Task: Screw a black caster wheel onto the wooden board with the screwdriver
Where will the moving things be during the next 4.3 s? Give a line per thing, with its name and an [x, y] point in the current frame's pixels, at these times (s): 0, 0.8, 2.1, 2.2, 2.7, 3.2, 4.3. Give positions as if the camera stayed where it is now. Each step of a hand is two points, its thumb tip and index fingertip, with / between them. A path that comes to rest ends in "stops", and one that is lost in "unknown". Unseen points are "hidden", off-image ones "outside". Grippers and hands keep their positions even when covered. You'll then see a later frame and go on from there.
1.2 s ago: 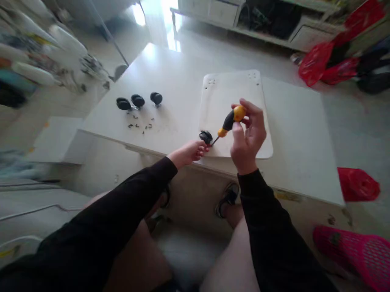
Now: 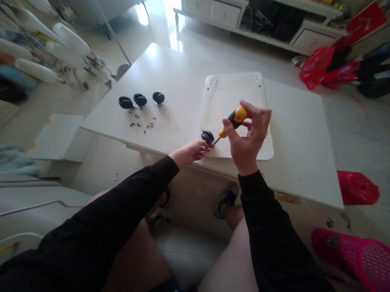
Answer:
yellow and black screwdriver: [232, 122] [233, 120] [241, 122] [239, 122] [241, 123] stops
left hand: [209, 146]/[211, 147] [209, 146]/[210, 146] [211, 147]/[210, 147] [210, 147]/[209, 147] [210, 146]/[209, 147] [213, 149]/[212, 148] [158, 126]/[154, 127]
right hand: [227, 123]/[239, 103] [233, 121]/[241, 101] [240, 119]/[253, 99] [237, 120]/[250, 101] [241, 120]/[255, 101] [241, 119]/[257, 104] [241, 119]/[257, 105]

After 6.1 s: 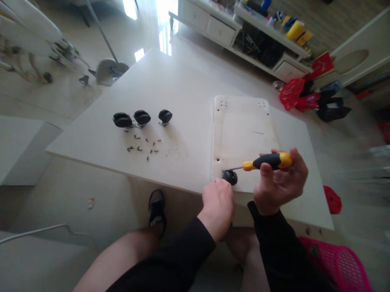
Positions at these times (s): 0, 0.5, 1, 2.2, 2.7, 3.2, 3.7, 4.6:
yellow and black screwdriver: [261, 163] [251, 161] [251, 159] [253, 158] [252, 155] [250, 151] stops
left hand: [225, 194]/[227, 192] [234, 195]/[235, 189] [222, 185]/[227, 190] [220, 176]/[225, 177] [221, 177]/[227, 177] stops
right hand: [259, 165]/[293, 152] [250, 165]/[281, 148] [252, 163]/[280, 139] [256, 169]/[281, 150] [246, 160]/[272, 145] [251, 156]/[274, 137] [248, 156]/[270, 141] [248, 157]/[275, 138]

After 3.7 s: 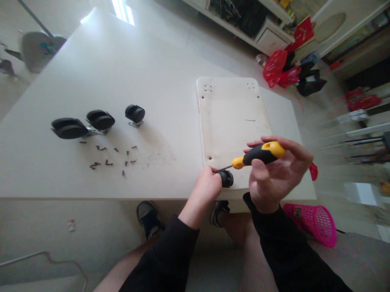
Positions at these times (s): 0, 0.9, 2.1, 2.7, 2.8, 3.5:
yellow and black screwdriver: [253, 157] [251, 156] [252, 158] [253, 158] [253, 159] [289, 166]
right hand: [249, 162]/[278, 142] [249, 162]/[286, 140] [252, 167]/[287, 143] [255, 168]/[287, 142] [254, 170]/[289, 145] [296, 178]/[348, 165]

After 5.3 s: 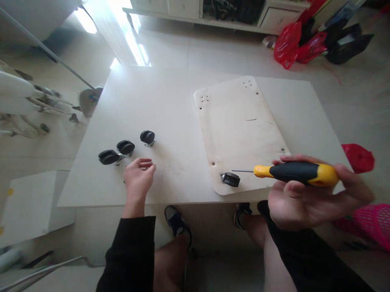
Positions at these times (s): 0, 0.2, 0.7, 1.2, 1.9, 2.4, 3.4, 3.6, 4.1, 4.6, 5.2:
yellow and black screwdriver: [288, 172] [295, 170] [293, 176] [284, 170] [273, 171] [263, 170] [269, 175] [271, 170] [278, 169] [278, 171] [279, 175]
right hand: [282, 182]/[347, 169] [288, 179]/[353, 167] [277, 185]/[345, 171] [269, 181]/[321, 165] [260, 183]/[302, 167] [262, 185]/[284, 163] [260, 189]/[276, 162] [265, 185]/[280, 158] [268, 183]/[294, 157] [275, 185]/[302, 167] [272, 191]/[298, 172]

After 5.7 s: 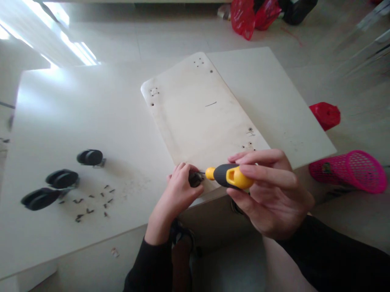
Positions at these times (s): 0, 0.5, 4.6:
yellow and black screwdriver: [225, 175] [222, 176] [223, 187]
right hand: [229, 190]/[240, 171] [229, 195]/[237, 182] [232, 194]/[230, 198]

